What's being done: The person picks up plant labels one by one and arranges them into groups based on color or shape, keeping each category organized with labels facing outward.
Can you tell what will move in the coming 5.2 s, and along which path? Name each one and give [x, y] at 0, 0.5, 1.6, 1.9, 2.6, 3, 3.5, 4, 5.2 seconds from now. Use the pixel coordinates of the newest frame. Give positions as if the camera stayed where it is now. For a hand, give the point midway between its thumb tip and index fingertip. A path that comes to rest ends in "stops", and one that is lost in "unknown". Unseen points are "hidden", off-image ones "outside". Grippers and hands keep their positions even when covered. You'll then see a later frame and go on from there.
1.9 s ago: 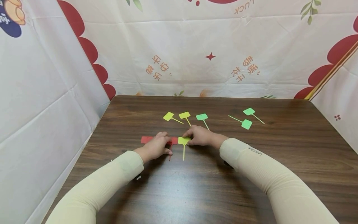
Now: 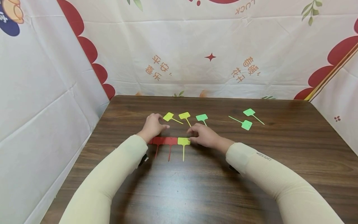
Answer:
yellow plant label: [169, 116] [169, 116] [169, 116] [169, 116] [172, 113] [173, 113] [173, 113] [173, 113] [177, 105]
left hand: [172, 122] [172, 116] [176, 116] [176, 115] [176, 115] [177, 114] [177, 114] [178, 114] [182, 108]
right hand: [194, 137] [194, 140] [191, 143] [189, 143] [190, 143] [191, 143] [192, 143] [193, 143] [200, 136]

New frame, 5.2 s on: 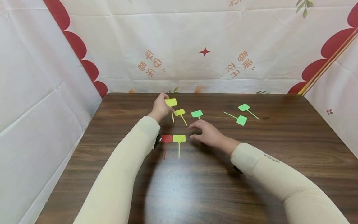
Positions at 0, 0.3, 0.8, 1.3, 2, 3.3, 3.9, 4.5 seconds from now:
yellow plant label: [171, 103] [176, 108] [186, 119] [190, 128] [194, 134] [193, 135] stops
left hand: [177, 105] [181, 110] [192, 121] [196, 131] [199, 136] [199, 138] [198, 140] [198, 141]
right hand: [195, 133] [199, 130] [203, 128] stops

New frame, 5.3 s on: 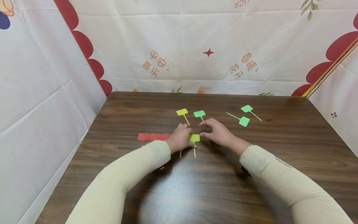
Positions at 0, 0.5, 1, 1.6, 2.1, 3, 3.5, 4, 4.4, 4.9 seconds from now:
left hand: [200, 142] [200, 142] [199, 140] [201, 150] stops
right hand: [205, 130] [205, 130] [206, 126] [207, 120] [204, 114] [197, 110] [193, 111] [190, 111] stops

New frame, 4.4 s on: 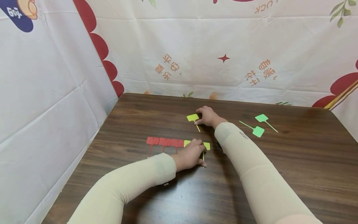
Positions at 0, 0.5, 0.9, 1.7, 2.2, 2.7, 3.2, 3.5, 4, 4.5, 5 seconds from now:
yellow plant label: [193, 118] [193, 118] [194, 117] [194, 116] [195, 116] [198, 114] [204, 114] [208, 116] [213, 120] [218, 126] [220, 133]
right hand: [201, 117] [201, 118] [202, 117] [202, 117] [202, 117] [206, 115] [212, 115] [216, 116] [221, 121] [225, 126] [228, 134]

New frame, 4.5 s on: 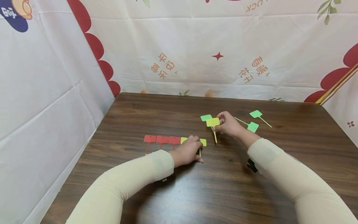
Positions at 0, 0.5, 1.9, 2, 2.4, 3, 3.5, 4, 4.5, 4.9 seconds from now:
yellow plant label: [213, 123] [215, 129] [215, 139] [215, 139] [216, 139] [216, 140] [215, 141] stops
right hand: [221, 123] [223, 131] [223, 141] [224, 140] [224, 140] [224, 141] [224, 143] stops

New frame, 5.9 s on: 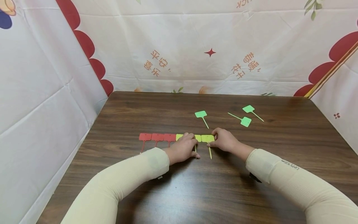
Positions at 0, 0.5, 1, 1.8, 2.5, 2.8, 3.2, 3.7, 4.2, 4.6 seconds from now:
left hand: [205, 151] [205, 151] [207, 149] [215, 149] stops
right hand: [216, 140] [215, 140] [218, 129] [217, 115] [215, 112] [213, 113] [211, 112] [210, 114] stops

